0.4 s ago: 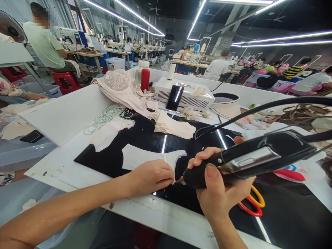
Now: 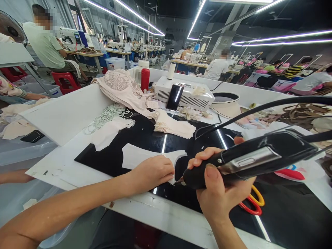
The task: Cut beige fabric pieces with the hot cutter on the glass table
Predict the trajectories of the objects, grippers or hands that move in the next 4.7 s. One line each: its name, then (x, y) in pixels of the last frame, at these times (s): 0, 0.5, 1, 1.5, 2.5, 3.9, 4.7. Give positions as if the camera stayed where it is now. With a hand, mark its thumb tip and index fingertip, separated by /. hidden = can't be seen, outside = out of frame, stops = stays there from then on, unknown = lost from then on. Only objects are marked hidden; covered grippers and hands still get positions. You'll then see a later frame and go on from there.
left hand: (173, 177)/(171, 178) (167, 175)/(172, 182) (165, 178)/(173, 183) (167, 179)/(172, 184) (174, 179)/(171, 180) stops
right hand: (202, 161)/(239, 141) (204, 160)/(239, 140) (204, 159)/(238, 140) (204, 159)/(237, 141) (206, 158)/(237, 140) (204, 154)/(237, 138) (207, 156)/(238, 138)

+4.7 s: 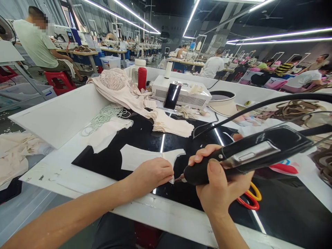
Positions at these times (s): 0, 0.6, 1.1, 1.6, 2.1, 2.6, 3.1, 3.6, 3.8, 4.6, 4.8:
black handheld hot cutter: (245, 156) (244, 155) (243, 156) (231, 151) (222, 148) (263, 153) (252, 145) (247, 148) (248, 146) (251, 146) (257, 146)
pale beige fabric piece: (152, 157) (152, 157) (151, 157) (150, 161) (150, 166) (149, 171) (145, 169) stops

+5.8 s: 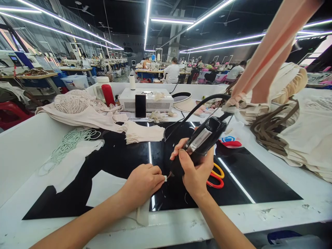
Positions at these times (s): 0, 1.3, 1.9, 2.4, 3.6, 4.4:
black handheld hot cutter: (199, 144) (199, 147) (198, 142) (185, 141) (190, 145) (194, 146)
left hand: (163, 179)/(163, 183) (151, 186)/(161, 186) (149, 186)/(159, 184) (150, 186)/(159, 184) (151, 186)/(161, 180) (148, 185)/(159, 180)
right hand: (177, 148)/(191, 140) (176, 151)/(191, 148) (176, 146)/(189, 143) (167, 145)/(178, 141) (169, 150)/(182, 144) (175, 149)/(186, 146)

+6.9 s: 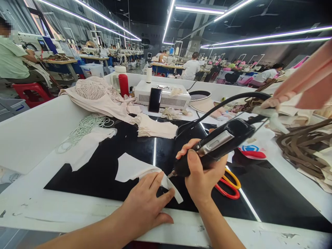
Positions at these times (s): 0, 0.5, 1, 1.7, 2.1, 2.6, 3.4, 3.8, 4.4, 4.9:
black handheld hot cutter: (214, 147) (220, 155) (213, 148) (207, 143) (232, 146) (255, 170) (249, 170) (249, 170) (246, 164) (228, 157)
pale beige fabric piece: (144, 174) (145, 173) (145, 173) (147, 175) (153, 174) (151, 183) (150, 179) (150, 178) stops
left hand: (172, 225)/(173, 191) (171, 224)/(171, 192) (170, 227)/(171, 193) (165, 213)/(167, 190) (131, 186)/(152, 182) (152, 202)/(157, 199) (167, 199)/(170, 195) (166, 202)/(168, 195) (165, 200)/(173, 194) (164, 201)/(173, 194)
right hand: (187, 149)/(206, 144) (188, 157)/(209, 150) (186, 150)/(208, 140) (181, 146)/(198, 142) (200, 148)/(219, 140) (213, 170)/(240, 148) (207, 170)/(232, 150) (206, 170)/(232, 150) (205, 163)/(232, 145) (198, 157)/(222, 140)

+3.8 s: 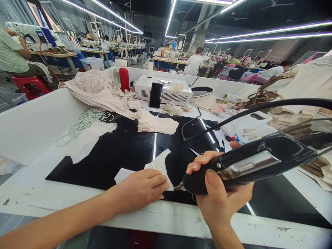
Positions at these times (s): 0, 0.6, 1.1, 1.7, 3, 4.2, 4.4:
black handheld hot cutter: (248, 164) (247, 158) (229, 152) (222, 151) (213, 143) (218, 145) (213, 142)
pale beige fabric piece: (149, 172) (149, 172) (149, 170) (148, 176) (149, 178) (149, 194) (149, 193)
left hand: (164, 195)/(166, 188) (163, 193)/(171, 187) (162, 194)/(171, 187) (165, 204)/(172, 189) (164, 206)/(168, 186) (156, 180)/(160, 177) (157, 180)/(160, 178)
right hand: (204, 164)/(232, 144) (204, 156)/(232, 139) (197, 151)/(222, 134) (191, 151)/(214, 139) (184, 145)/(202, 140) (186, 146)/(211, 130) (183, 143)/(208, 127)

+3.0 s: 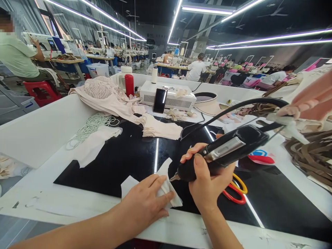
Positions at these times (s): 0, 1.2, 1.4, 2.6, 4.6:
black handheld hot cutter: (222, 151) (226, 153) (220, 149) (221, 139) (236, 140)
pale beige fabric piece: (155, 184) (155, 201) (155, 200) (153, 198) (154, 230)
left hand: (170, 214)/(174, 193) (162, 186)/(166, 184) (163, 187)/(166, 185) (161, 181)/(164, 181) (189, 226)/(185, 215)
right hand: (192, 152)/(211, 148) (195, 153)/(220, 138) (192, 150)/(216, 135) (194, 141)/(211, 137) unknown

